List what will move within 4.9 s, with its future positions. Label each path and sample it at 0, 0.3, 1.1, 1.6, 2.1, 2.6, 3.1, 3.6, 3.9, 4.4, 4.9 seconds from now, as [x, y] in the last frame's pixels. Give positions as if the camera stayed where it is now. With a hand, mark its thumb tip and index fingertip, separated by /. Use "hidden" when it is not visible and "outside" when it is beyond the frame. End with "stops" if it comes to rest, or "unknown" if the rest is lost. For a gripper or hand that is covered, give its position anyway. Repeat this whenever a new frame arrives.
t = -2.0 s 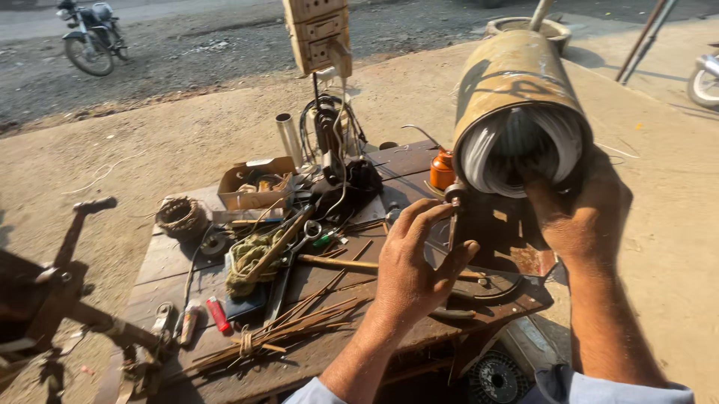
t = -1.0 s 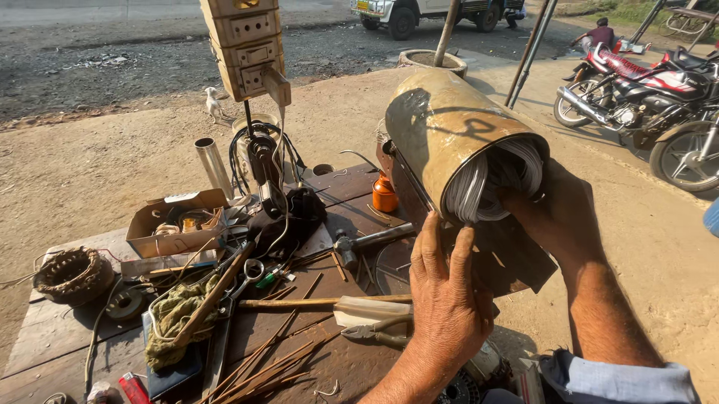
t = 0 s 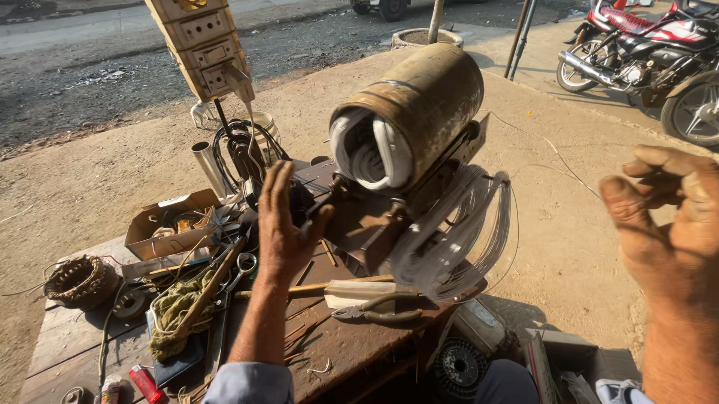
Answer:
rusty metal swivel roller stand: [393, 204] [393, 204] [393, 204] [393, 204] [393, 204] [393, 204] [393, 204] [393, 204] [393, 204] [393, 204] [454, 198]
cream insulation paper strip: [359, 292] [359, 292] [304, 277] [264, 267] [382, 363] [424, 362] [427, 361] [417, 373] [430, 365] [563, 320] [609, 235]
cream insulation paper strip: [357, 301] [357, 301] [306, 284] [269, 273] [384, 376] [423, 370] [425, 375] [408, 384] [366, 396] [415, 253] hidden
left hand: [329, 209]/[288, 165] [248, 218]/[213, 196] [345, 294]/[333, 266] [252, 280]/[246, 279] [366, 362]/[361, 345] [411, 366]/[410, 350] [405, 360]/[411, 346] [371, 360]/[394, 361] [326, 351]/[345, 356] [437, 255]/[439, 203] [462, 246]/[473, 181]
right hand: [603, 185]/[634, 170] [652, 236]/[665, 223] [436, 338]/[440, 319] [460, 337]/[463, 316] [403, 386]/[391, 349] [434, 388]/[442, 376] [428, 401]/[430, 346] [428, 381]/[430, 361] [450, 380]/[454, 367] [579, 334]/[569, 311] [627, 252]/[630, 226]

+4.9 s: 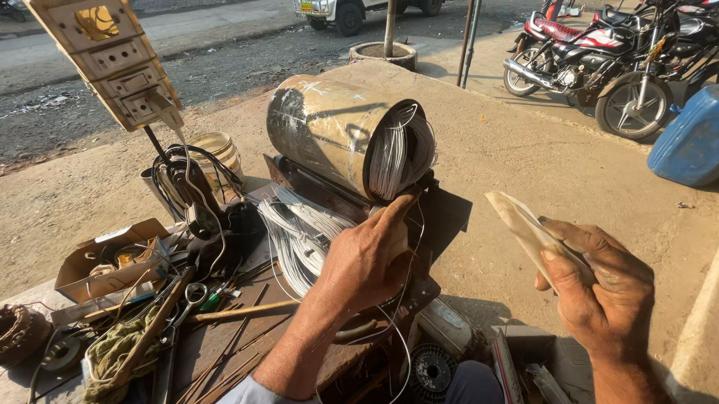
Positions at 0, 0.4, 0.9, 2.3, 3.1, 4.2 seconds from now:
cream insulation paper strip: [534, 236] [432, 196] [402, 175] [405, 205] [407, 198] [402, 183]
left hand: [403, 258]/[406, 193] [385, 282]/[386, 210] [388, 284]/[388, 207] [387, 284]/[383, 216] stops
right hand: [550, 252]/[548, 227] [459, 214]/[456, 204] [426, 193]/[414, 185] [422, 244]/[408, 214] [428, 212]/[417, 203] [429, 196]/[424, 200]

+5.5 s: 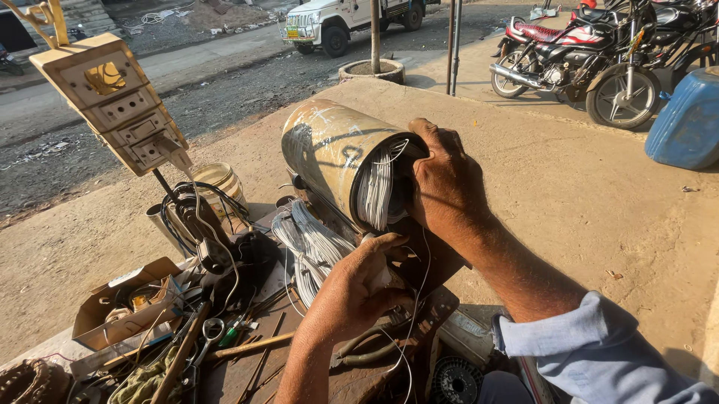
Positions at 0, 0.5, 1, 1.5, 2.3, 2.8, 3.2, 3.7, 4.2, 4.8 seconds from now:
cylindrical motor stator housing: [348, 160] [353, 163] [362, 162] [381, 157] [381, 157] [368, 151] [365, 152] [365, 156] [362, 159] [371, 161]
rusty metal swivel roller stand: [416, 249] [410, 252] [407, 250] [412, 241] [412, 241] [388, 255] [365, 270] [361, 276] [354, 281] [364, 287]
cream insulation paper strip: [380, 277] [381, 277] [365, 281] [413, 300] [439, 282] [420, 237] [379, 227] [351, 219] stops
left hand: [411, 302]/[403, 237] [410, 300]/[398, 236] [394, 304]/[386, 239] [433, 310]/[397, 212] [391, 193]/[344, 143] [362, 187]/[350, 129] [340, 191]/[335, 139] [320, 222]/[310, 156] [325, 239]/[312, 158] [354, 264]/[316, 178]
right hand: [415, 178]/[417, 168] [406, 207]/[409, 173] [462, 281]/[464, 262] [411, 358]/[417, 275] [461, 300]/[455, 268] [446, 251]/[444, 251] [402, 244]/[401, 236] [383, 230]/[375, 206] [374, 230]/[370, 218] [372, 226]/[372, 222]

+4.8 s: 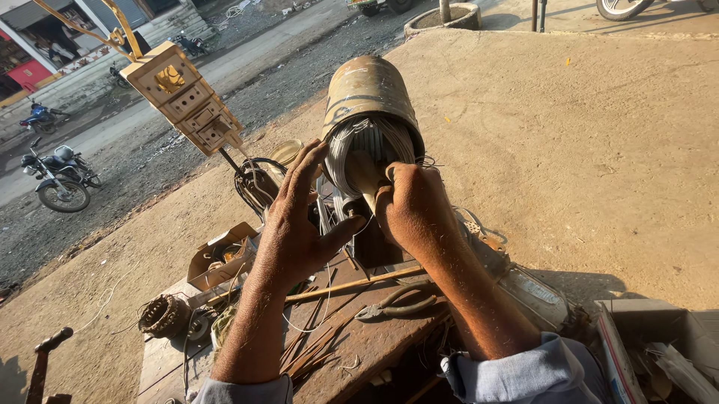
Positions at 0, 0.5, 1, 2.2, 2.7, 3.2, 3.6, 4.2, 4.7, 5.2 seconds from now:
rusty metal swivel roller stand: [371, 241] [374, 242] [371, 247] [378, 252] [382, 248] [387, 244] [381, 241] [380, 236] [372, 246] [368, 249]
cream insulation paper strip: [364, 180] [366, 179] [360, 181] [357, 178] [365, 196] [377, 187] [368, 182] [357, 178] hidden hidden
left hand: [362, 221]/[319, 143] [360, 225]/[315, 143] [362, 226]/[321, 144] [364, 230]/[359, 174] [345, 223]/[361, 179] [352, 213]/[375, 175] [355, 210]/[362, 173] [360, 190]/[357, 164] [344, 198]/[337, 160] [340, 224]/[324, 190]
right hand: [387, 185]/[388, 181] [391, 189]/[387, 189] [378, 192]/[381, 193] [375, 181]/[381, 185] [375, 238]/[378, 213] [406, 234]/[397, 218] [394, 222]/[385, 201] [383, 202]/[374, 183] [354, 190]/[366, 190] [364, 180]/[365, 186]

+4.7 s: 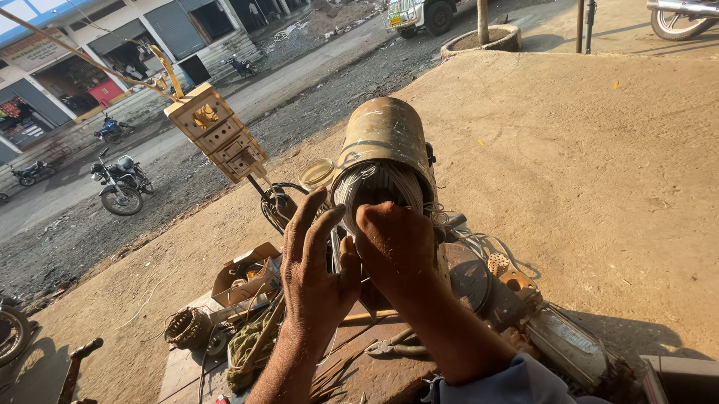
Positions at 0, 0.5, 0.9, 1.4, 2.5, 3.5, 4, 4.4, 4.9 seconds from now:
cylindrical motor stator housing: [385, 160] [382, 162] [382, 165] [381, 163] [370, 167] stops
rusty metal swivel roller stand: [373, 290] [369, 293] [380, 286] [405, 279] [411, 242] stops
single coil of white wire: hidden hidden hidden hidden [367, 367] [391, 324] [518, 270] [601, 353] [552, 384]
bundle of white wire coils: [337, 259] [337, 259] [337, 259] [337, 259] [337, 259] [337, 259] [359, 264] [367, 264] [367, 264]
left hand: [345, 241]/[338, 206] [338, 269]/[322, 236] [319, 278]/[304, 246] [294, 285]/[284, 264] [337, 314]/[347, 315] [351, 252]/[337, 228] [353, 252]/[346, 241] [333, 247]/[312, 212] [349, 243]/[341, 235]
right hand: [361, 230]/[372, 231] [373, 219]/[373, 226] [394, 234]/[399, 229] [419, 222]/[419, 222] [469, 337]/[459, 307] [454, 322]/[449, 302] [570, 282]/[565, 255] [602, 298]/[605, 265] [613, 300]/[628, 258]

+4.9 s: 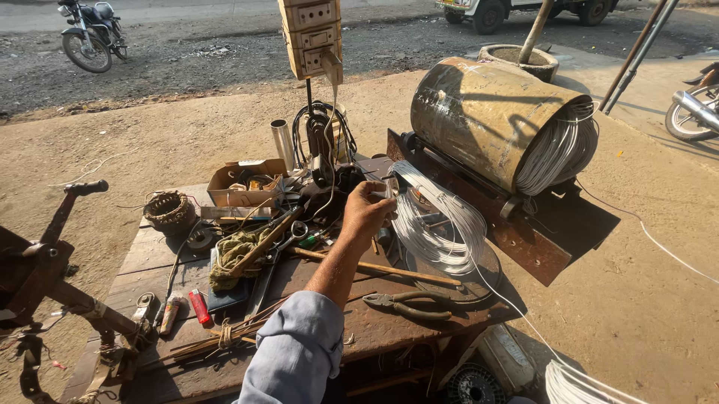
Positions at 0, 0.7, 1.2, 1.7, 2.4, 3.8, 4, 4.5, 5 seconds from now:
cylindrical motor stator housing: [499, 126] [499, 126] [499, 126] [499, 126] [499, 126] [502, 125] [502, 127] [527, 127] [527, 127]
rusty metal swivel roller stand: [511, 215] [511, 215] [511, 215] [511, 215] [511, 215] [486, 233] [487, 233] [522, 204] [522, 204]
single coil of white wire: [590, 387] outside outside outside [642, 351] [566, 286] [552, 282] [576, 321] [575, 315]
left hand: [399, 194]/[388, 184] outside/[609, 321] outside/[642, 357] outside/[616, 349] [590, 326]/[579, 333] [467, 164]/[487, 159] [489, 161]/[495, 177] [559, 229]/[568, 228] [572, 371]/[616, 232]
right hand: [695, 336]/outside outside outside outside [585, 324]/[596, 288] [520, 272]/[494, 234] [521, 266]/[500, 234] [585, 253]/[591, 216] [575, 233]/[619, 201]

